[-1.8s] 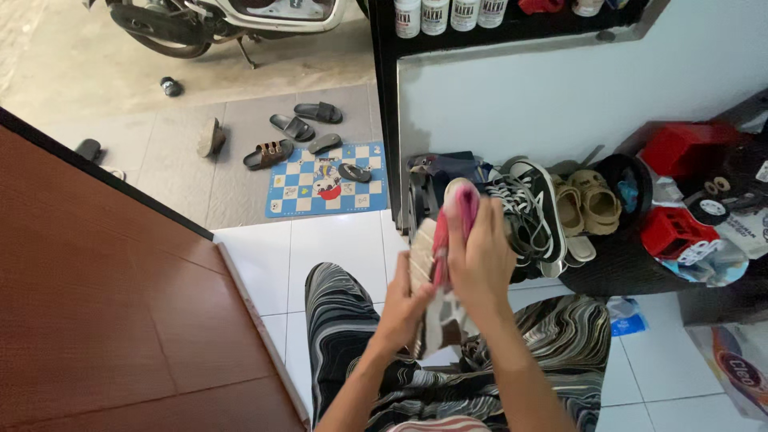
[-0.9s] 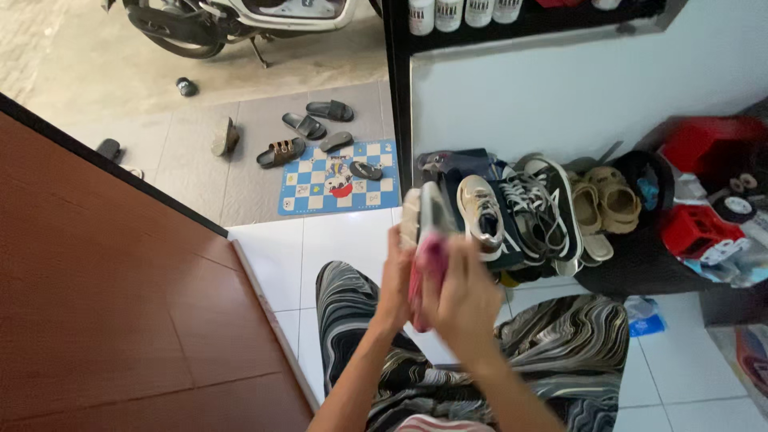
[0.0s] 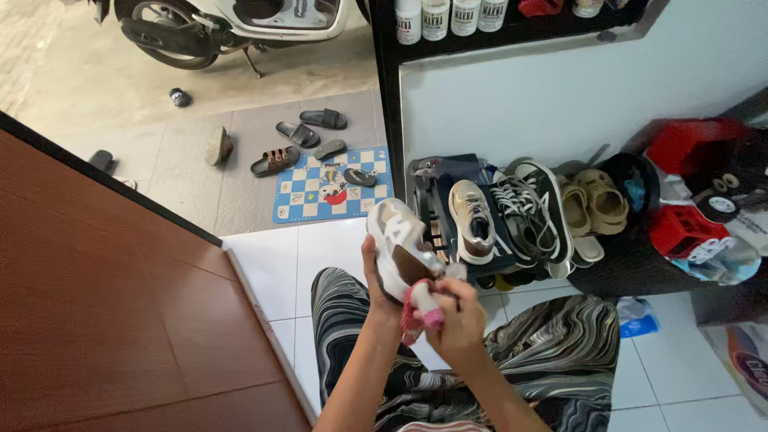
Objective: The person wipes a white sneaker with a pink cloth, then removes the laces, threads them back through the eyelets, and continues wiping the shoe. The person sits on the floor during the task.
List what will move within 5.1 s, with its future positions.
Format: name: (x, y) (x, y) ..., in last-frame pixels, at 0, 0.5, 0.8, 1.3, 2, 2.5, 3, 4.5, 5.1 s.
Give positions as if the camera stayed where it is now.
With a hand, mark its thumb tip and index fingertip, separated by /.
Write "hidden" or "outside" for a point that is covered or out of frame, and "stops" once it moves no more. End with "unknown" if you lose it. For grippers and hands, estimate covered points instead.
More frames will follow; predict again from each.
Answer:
white and beige sneaker: (403, 250) (413, 244) (416, 243) (423, 253) (439, 259) (440, 271) (429, 259) (415, 265) (408, 265)
pink and white cloth: (422, 307) (457, 294) (452, 291) (463, 298) (489, 283) (482, 286) (455, 303) (450, 263) (446, 223)
left hand: (363, 237)/(405, 223) (388, 243)/(421, 230) (397, 249)/(432, 245) (398, 256)/(442, 249) (409, 261)/(420, 237) (424, 301)/(425, 241) (416, 274)/(409, 237) (393, 277)/(393, 250) (382, 272)/(380, 259)
right hand: (419, 304)/(435, 292) (445, 301)/(459, 285) (436, 294)/(450, 276) (452, 297)/(464, 280) (487, 279)/(489, 260) (481, 272)/(486, 255) (447, 290)/(463, 280) (442, 252)/(459, 240) (434, 212)/(451, 202)

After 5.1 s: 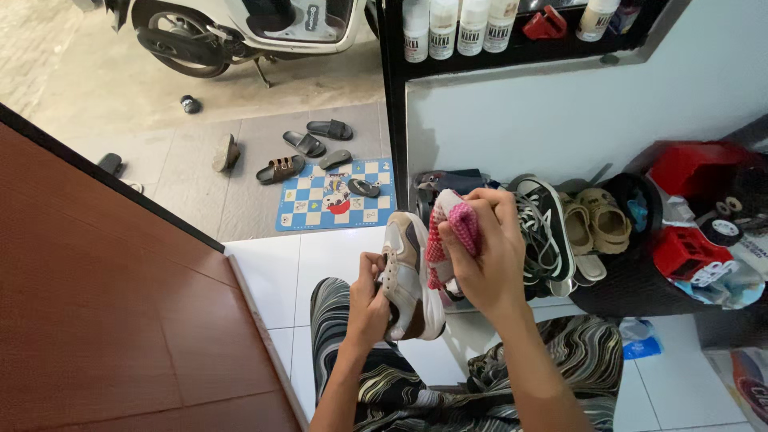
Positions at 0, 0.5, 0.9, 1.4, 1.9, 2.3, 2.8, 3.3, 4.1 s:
white and beige sneaker: (410, 275) (412, 273) (414, 270) (399, 271) (435, 284) (454, 278) (452, 275) (450, 300) (443, 292)
pink and white cloth: (451, 234) (475, 237) (430, 278) (426, 288) (476, 288) (498, 290) (482, 298) (490, 296) (485, 277)
left hand: (384, 281)/(382, 268) (386, 281)/(382, 267) (395, 280)/(393, 269) (371, 276)/(367, 268) (400, 273)/(400, 268) (411, 271)/(406, 253) (441, 292)/(439, 276) (439, 291)/(431, 284) (451, 290)/(434, 293)
right hand: (439, 223)/(456, 213) (470, 230)/(484, 217) (421, 257)/(437, 246) (424, 270)/(442, 258) (469, 276)/(488, 251) (462, 285)/(480, 252) (485, 283)/(486, 267) (476, 296)/(492, 273) (480, 261)/(488, 251)

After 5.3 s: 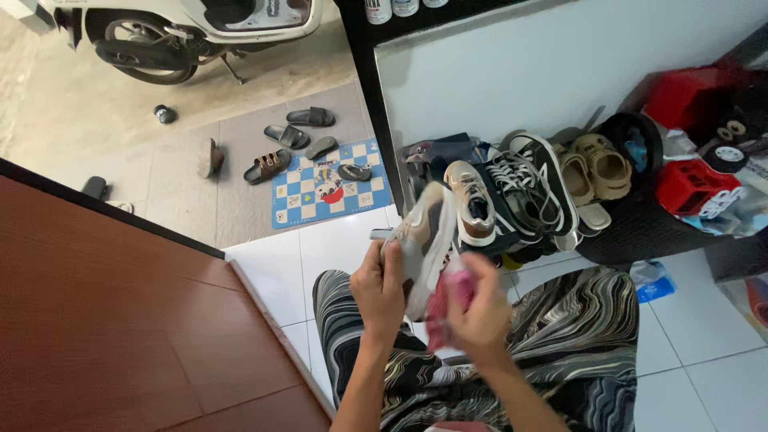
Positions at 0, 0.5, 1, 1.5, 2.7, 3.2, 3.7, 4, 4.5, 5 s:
white and beige sneaker: (425, 248) (420, 238) (395, 238) (416, 245) (449, 247) (434, 269) (367, 226) (389, 200) (378, 202) (400, 208)
pink and white cloth: (451, 302) (426, 310) (430, 274) (459, 282) (437, 309) (464, 296) (529, 221) (498, 156) (455, 147) (455, 147)
left hand: (393, 246)/(398, 256) (396, 256)/(402, 262) (396, 258)/(394, 251) (418, 277)/(419, 255) (397, 256)/(425, 246) (388, 263)/(429, 252) (391, 277)/(372, 263) (395, 255)/(379, 239) (382, 253)/(366, 242) (399, 259)/(386, 244)
right hand: (449, 278)/(467, 256) (426, 286)/(432, 267) (429, 247)/(438, 230) (460, 271)/(487, 259) (449, 297)/(455, 287) (473, 282)/(485, 269) (540, 188)/(561, 175) (530, 124)/(548, 118) (528, 172)/(542, 169) (533, 200)/(541, 201)

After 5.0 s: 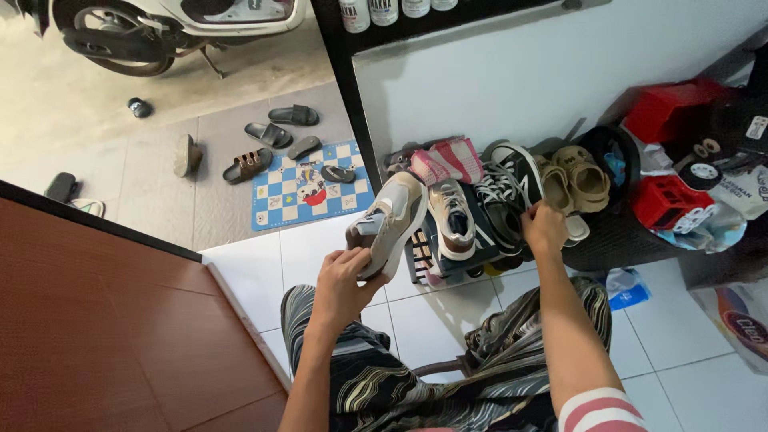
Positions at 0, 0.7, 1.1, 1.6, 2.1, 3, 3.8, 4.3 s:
white and beige sneaker: (389, 224) (419, 232) (410, 234) (401, 231) (367, 246) (6, 77) outside outside
light gray shoelace: hidden hidden hidden hidden hidden hidden (155, 78) (108, 52)
left hand: (387, 277)/(374, 261) (389, 270)/(392, 260) (384, 279)/(382, 260) (380, 249)/(371, 246) (364, 266)/(311, 222) outside/(28, 52) outside outside
right hand: (524, 212)/(532, 213) (477, 179)/(485, 157) (425, 235)/(444, 207) (435, 229)/(449, 205) (379, 238)/(389, 211) (49, 39)/(48, 26) (256, 9)/(258, 10) outside

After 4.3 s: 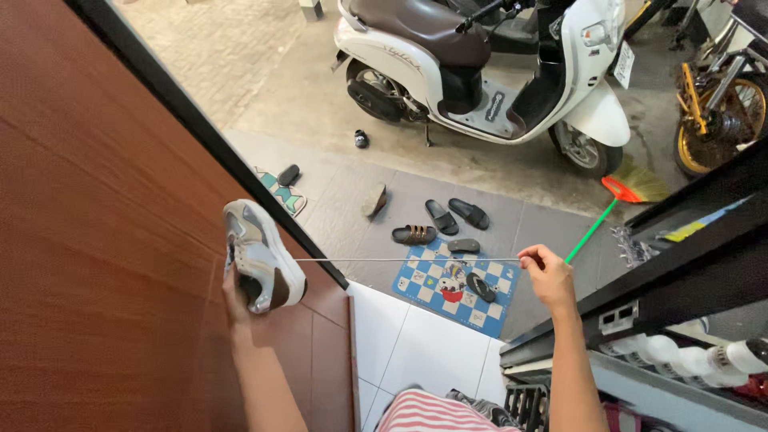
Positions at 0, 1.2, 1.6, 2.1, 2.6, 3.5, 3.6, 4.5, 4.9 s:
white and beige sneaker: (262, 257) (406, 112) (418, 105) (418, 111) (414, 112) (417, 123) (420, 124) (422, 112) (416, 105)
light gray shoelace: (408, 259) (421, 127) (411, 108) (414, 110) (412, 115) (409, 110) (410, 108) (420, 105) (420, 94)
left hand: (234, 260)/(254, 250) (399, 115)/(403, 103) (410, 117)/(420, 91) (415, 119)/(423, 94) (413, 115)/(419, 97) (419, 114)/(419, 102) (416, 115)/(419, 110) (415, 114)/(414, 88) (408, 100)/(407, 79)
right hand: (525, 257)/(522, 255) (460, 101)/(459, 92) (425, 92)/(426, 83) (424, 91)/(427, 83) (419, 97)/(426, 81) (420, 88)/(427, 75) (420, 90)/(429, 77) (418, 115)/(423, 107) (400, 129)/(404, 121)

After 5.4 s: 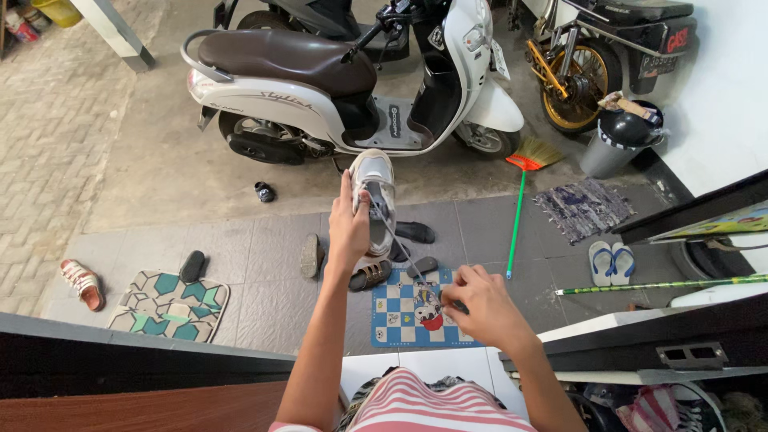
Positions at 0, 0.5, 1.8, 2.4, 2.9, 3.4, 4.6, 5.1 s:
white and beige sneaker: (373, 202) (428, 229) (420, 270) (426, 265) (423, 263) (422, 266) (424, 254) (432, 254)
light gray shoelace: (402, 246) (456, 241) (489, 227) (488, 233) (481, 232) (476, 238) (458, 234) (450, 246)
left hand: (364, 190)/(344, 169) (419, 226)/(408, 188) (417, 261)/(411, 232) (426, 262)/(416, 227) (423, 259)/(411, 227) (427, 271)/(413, 223) (431, 275)/(406, 221) (437, 274)/(408, 221)
right hand: (442, 313)/(442, 305) (439, 244)/(451, 230) (463, 248)/(468, 241) (453, 254)/(458, 253) (447, 260)/(454, 258) (447, 264)/(455, 260) (440, 268)/(450, 250) (446, 259)/(464, 246)

